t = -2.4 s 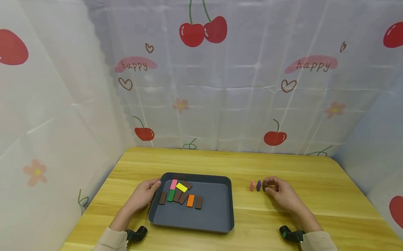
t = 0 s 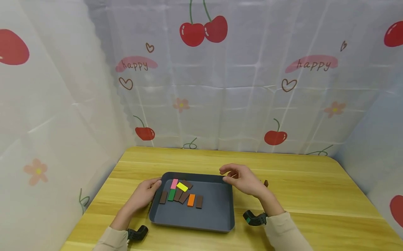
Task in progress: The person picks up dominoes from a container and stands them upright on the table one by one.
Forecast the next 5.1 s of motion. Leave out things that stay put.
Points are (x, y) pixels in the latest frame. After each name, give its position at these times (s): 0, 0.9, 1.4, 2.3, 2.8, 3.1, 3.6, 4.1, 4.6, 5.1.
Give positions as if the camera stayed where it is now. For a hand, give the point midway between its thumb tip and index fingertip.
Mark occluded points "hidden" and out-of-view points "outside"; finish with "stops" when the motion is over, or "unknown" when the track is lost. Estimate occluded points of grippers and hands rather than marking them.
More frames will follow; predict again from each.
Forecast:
brown domino: (200, 202) (200, 202) (200, 202) (199, 201) (199, 200) (199, 200) (200, 196) (203, 191) (214, 185) (235, 180)
right hand: (222, 175) (201, 187) (197, 194) (199, 204) (200, 203) (199, 203) (200, 198) (205, 195) (214, 189) (234, 182)

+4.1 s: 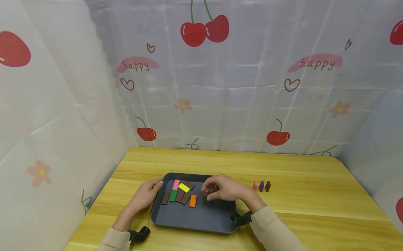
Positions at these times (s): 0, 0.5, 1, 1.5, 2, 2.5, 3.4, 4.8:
brown domino: (205, 192) (215, 187) (237, 181) (257, 180) (274, 182) (274, 185) (273, 187) hidden
right hand: (206, 196) (216, 190) (236, 184) (256, 181) (274, 179) (273, 184) (273, 187) (248, 179)

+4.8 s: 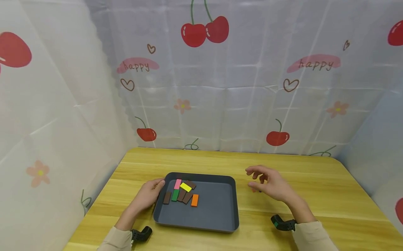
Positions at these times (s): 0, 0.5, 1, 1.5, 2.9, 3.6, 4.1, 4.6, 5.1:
orange domino: (195, 200) (195, 200) (195, 200) (195, 200) (195, 200) (197, 199) (198, 199) (202, 185) (216, 180)
right hand: (248, 179) (230, 179) (212, 178) (203, 181) (195, 196) (196, 202) (197, 201) (202, 186) (215, 181)

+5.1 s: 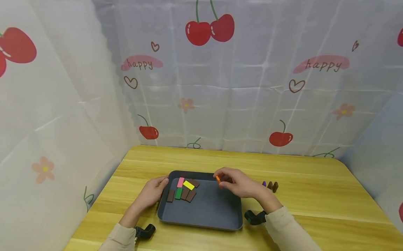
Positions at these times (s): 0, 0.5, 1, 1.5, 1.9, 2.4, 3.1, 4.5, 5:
orange domino: (219, 181) (235, 181) (256, 180) (276, 178) (283, 179) (284, 185) (281, 187) hidden hidden
right hand: (218, 181) (235, 181) (256, 179) (276, 176) (283, 177) (284, 184) (282, 187) (264, 174) (238, 170)

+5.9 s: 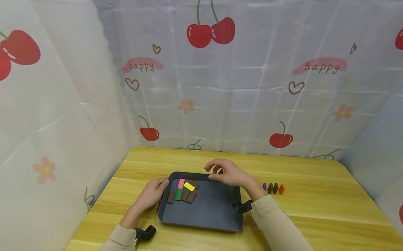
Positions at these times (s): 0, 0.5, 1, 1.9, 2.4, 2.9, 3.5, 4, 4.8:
brown domino: (195, 184) (195, 184) (195, 184) (196, 185) (196, 186) (197, 186) (198, 185) (206, 181) (224, 181)
right hand: (207, 174) (198, 183) (196, 188) (199, 187) (198, 189) (199, 189) (200, 188) (207, 184) (222, 184)

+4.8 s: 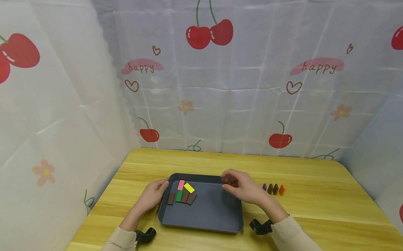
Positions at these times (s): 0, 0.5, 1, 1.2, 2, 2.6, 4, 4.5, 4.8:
brown domino: (224, 181) (239, 184) (259, 187) (263, 188) (290, 186) (289, 188) stops
right hand: (222, 184) (238, 186) (258, 187) (263, 187) (289, 183) (289, 186) (289, 188) (293, 181) (289, 178)

